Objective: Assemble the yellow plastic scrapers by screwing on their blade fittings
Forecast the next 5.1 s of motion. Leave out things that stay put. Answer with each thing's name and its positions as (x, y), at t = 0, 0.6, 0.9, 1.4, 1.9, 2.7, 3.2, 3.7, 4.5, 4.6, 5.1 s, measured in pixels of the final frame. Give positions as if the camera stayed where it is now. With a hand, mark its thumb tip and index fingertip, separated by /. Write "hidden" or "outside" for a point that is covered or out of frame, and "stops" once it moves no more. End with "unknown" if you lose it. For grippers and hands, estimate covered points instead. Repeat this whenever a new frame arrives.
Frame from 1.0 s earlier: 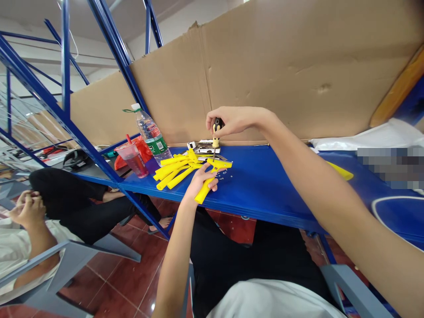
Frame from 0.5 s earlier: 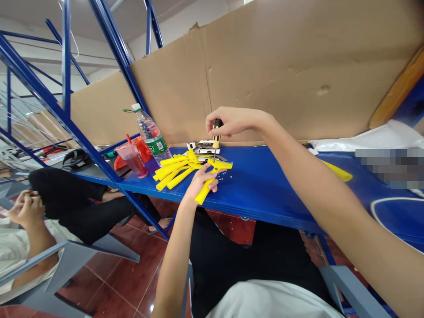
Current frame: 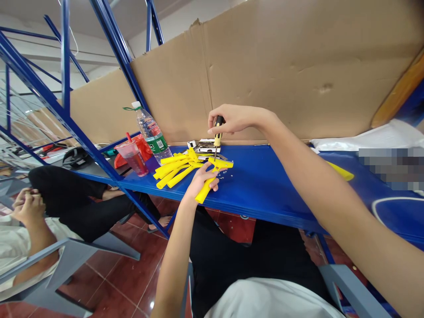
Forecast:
black and yellow screwdriver: (217, 137) (217, 137) (217, 134) (222, 117) (231, 116) (232, 115) (230, 113) (233, 114) (235, 129) stops
yellow plastic scraper: (210, 179) (210, 180) (209, 179) (205, 172) (218, 164) (210, 165) (202, 162) (211, 165) (211, 162) (209, 162) (201, 158)
left hand: (221, 174)/(215, 164) (221, 174)/(214, 164) (220, 172)/(215, 163) (215, 169)/(205, 157) (225, 175)/(229, 163) (219, 161)/(214, 151) (212, 158)/(208, 149) (214, 168)/(221, 156) (214, 165)/(217, 153) (214, 165)/(217, 153) (209, 152)/(210, 150)
right hand: (211, 138)/(212, 132) (211, 139)/(210, 132) (215, 136)/(215, 130) (218, 118)/(224, 113) (226, 120)/(228, 113) (231, 117)/(236, 112) (228, 116)/(234, 110) (230, 118)/(232, 111) (231, 128)/(237, 122) stops

